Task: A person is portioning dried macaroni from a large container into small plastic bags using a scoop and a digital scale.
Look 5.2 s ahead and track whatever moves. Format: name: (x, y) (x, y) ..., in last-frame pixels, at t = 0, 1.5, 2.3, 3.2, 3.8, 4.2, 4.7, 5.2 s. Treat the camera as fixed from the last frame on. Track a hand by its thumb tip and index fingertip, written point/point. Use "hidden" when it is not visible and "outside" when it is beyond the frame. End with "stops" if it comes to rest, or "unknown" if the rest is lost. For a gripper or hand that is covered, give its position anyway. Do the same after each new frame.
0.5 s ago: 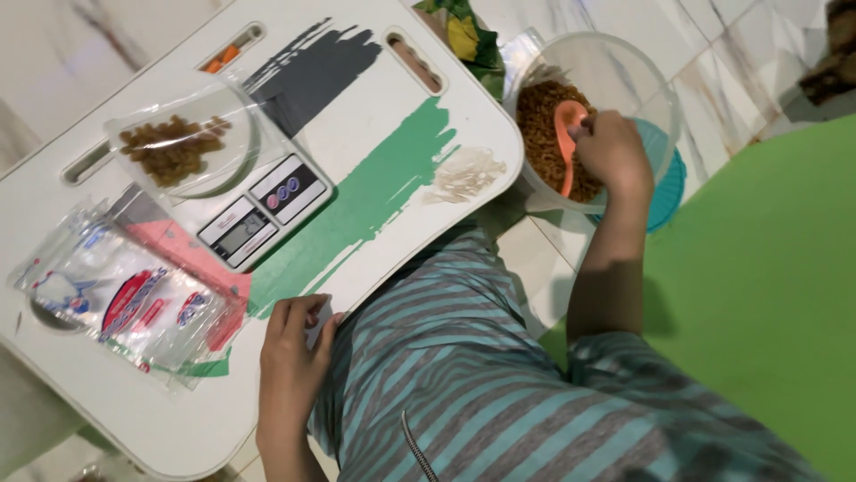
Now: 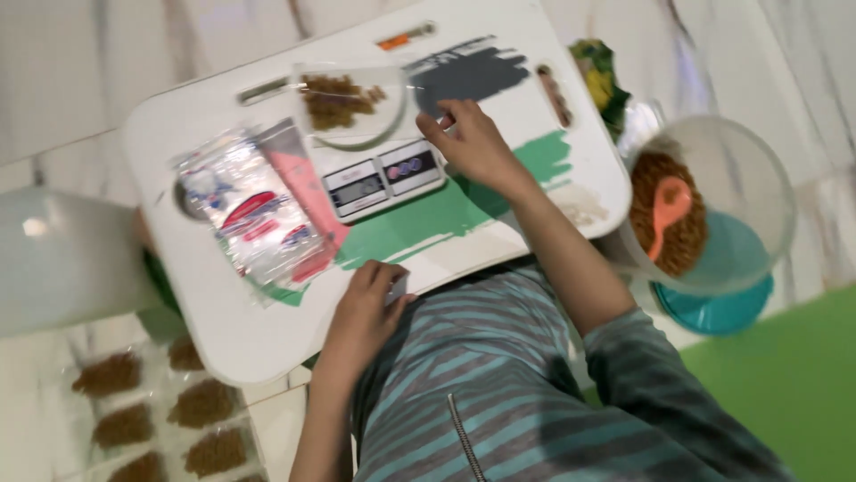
small clear bag of macaroni: (342, 100) (403, 205) (411, 201) (407, 218) (422, 220) (433, 222) (383, 209) (238, 222)
left hand: (409, 300)/(403, 274) (409, 256)/(390, 248) (400, 243)/(388, 238) (398, 234)/(390, 231) (425, 251)/(406, 229) (430, 269)/(415, 239) (369, 252)/(352, 231) (215, 292)/(192, 276)
right hand: (422, 119)/(444, 108) (409, 250)/(414, 232) (409, 241)/(415, 235) (402, 230)/(406, 216) (423, 209)/(427, 196) (431, 188)/(426, 180) (388, 259)/(386, 204) (376, 268)/(360, 232)

